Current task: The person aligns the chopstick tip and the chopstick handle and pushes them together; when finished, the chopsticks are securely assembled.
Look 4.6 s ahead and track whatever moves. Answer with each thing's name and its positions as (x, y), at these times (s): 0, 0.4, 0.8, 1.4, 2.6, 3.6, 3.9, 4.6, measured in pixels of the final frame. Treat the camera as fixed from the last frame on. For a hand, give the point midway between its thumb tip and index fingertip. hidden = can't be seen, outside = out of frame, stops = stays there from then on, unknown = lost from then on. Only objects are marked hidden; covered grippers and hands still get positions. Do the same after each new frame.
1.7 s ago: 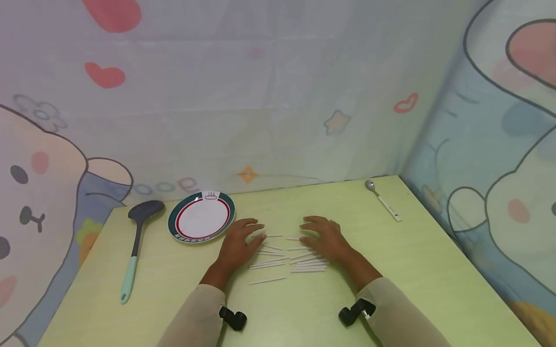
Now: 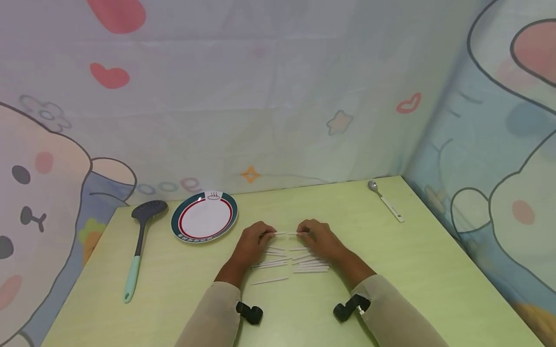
white chopstick tip: (275, 249) (275, 249) (275, 249) (275, 249) (275, 249) (274, 247) (274, 246) (275, 235)
white chopstick handle: (300, 250) (300, 250) (300, 250) (300, 250) (300, 250) (298, 248) (299, 247) (297, 237)
right hand: (295, 231) (294, 230) (294, 230) (291, 232) (302, 228) (298, 242) (298, 241) (296, 233)

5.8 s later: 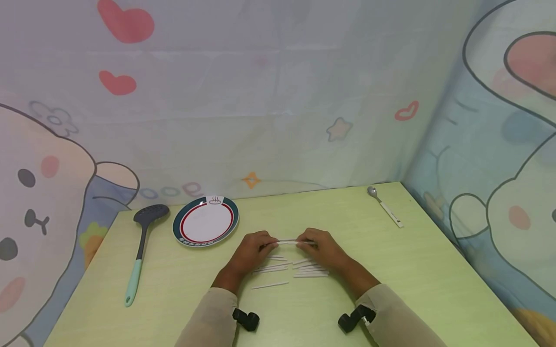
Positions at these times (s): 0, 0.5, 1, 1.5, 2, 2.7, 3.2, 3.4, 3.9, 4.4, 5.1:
left hand: (277, 240) (278, 241) (280, 242) (283, 240) (270, 238) (266, 239) (265, 234) (264, 232) (263, 238) (264, 244) (264, 246)
right hand: (293, 240) (293, 242) (292, 243) (293, 240) (303, 233) (306, 237) (307, 234) (306, 234) (304, 238) (304, 247) (303, 248)

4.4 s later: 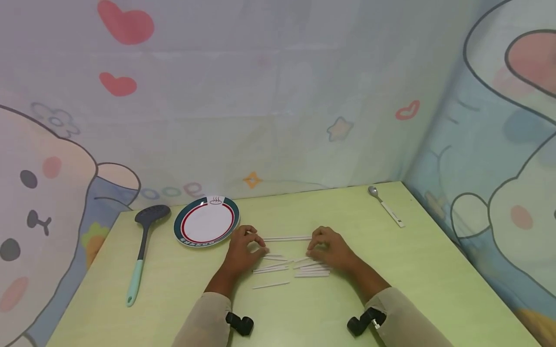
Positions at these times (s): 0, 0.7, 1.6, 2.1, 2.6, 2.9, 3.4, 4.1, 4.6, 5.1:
white chopstick tip: (273, 254) (271, 252) (276, 243) (279, 245) (281, 247) (282, 247) (284, 247) (278, 241) stops
white chopstick handle: (304, 259) (304, 254) (306, 242) (305, 245) (304, 245) (303, 246) (303, 246) (302, 239) stops
left hand: (264, 244) (265, 246) (271, 239) (275, 243) (277, 244) (278, 244) (283, 243) (272, 238) (267, 237) (265, 237)
right hand: (304, 247) (304, 248) (301, 238) (296, 242) (296, 243) (296, 243) (296, 242) (307, 234) stops

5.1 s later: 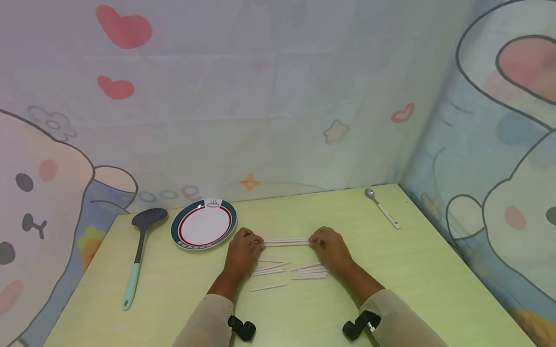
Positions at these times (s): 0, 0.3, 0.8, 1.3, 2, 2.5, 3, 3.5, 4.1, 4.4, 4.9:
white chopstick tip: (271, 261) (271, 261) (274, 261) (274, 260) (278, 250) (279, 250) (281, 250) (282, 248) (275, 248) stops
white chopstick handle: (305, 267) (305, 267) (303, 268) (302, 262) (301, 249) stops
left hand: (262, 239) (266, 247) (267, 253) (266, 254) (273, 246) (274, 247) (277, 245) (277, 245) (266, 244) (262, 245) (260, 244)
right hand: (305, 239) (301, 244) (302, 258) (302, 257) (300, 243) (299, 242) (298, 242) (297, 241) (305, 242) stops

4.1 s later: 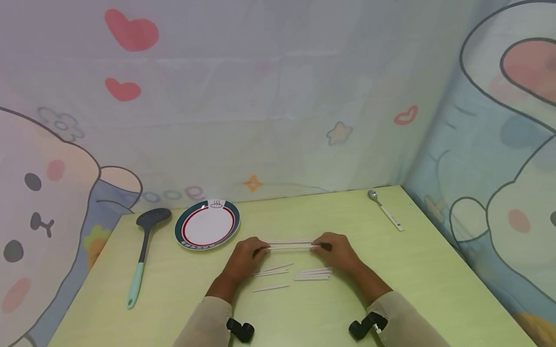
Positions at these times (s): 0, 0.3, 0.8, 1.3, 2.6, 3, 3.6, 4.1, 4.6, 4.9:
white chopstick tip: (277, 268) (277, 268) (277, 268) (277, 268) (277, 263) (276, 260) (274, 258) (275, 252) (279, 253) (281, 256)
white chopstick handle: (315, 271) (315, 271) (315, 271) (315, 271) (310, 266) (312, 266) (309, 266) (310, 255) stops
left hand: (269, 245) (265, 246) (262, 245) (259, 245) (269, 257) (270, 254) (267, 252) (270, 247) (274, 250) (276, 252)
right hand: (307, 243) (310, 239) (311, 244) (312, 242) (309, 254) (311, 248) (307, 259) (309, 250) (303, 249) (301, 250)

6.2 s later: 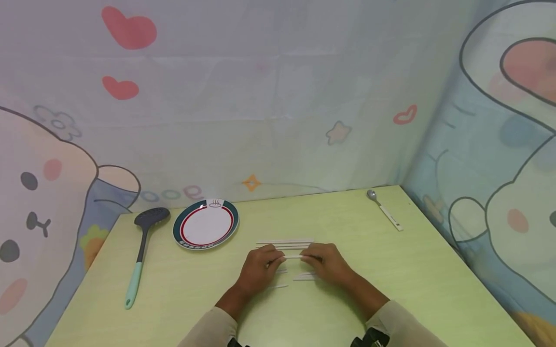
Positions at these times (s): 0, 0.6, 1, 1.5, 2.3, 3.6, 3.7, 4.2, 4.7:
white chopstick tip: (286, 257) (283, 252) (281, 251) (278, 251) stops
left hand: (283, 253) (278, 249) (276, 247) (272, 246) (267, 246) (273, 259) stops
right hand: (297, 252) (308, 241) (308, 240) (308, 244) (310, 245) (313, 248) (312, 250) (307, 262) (307, 259)

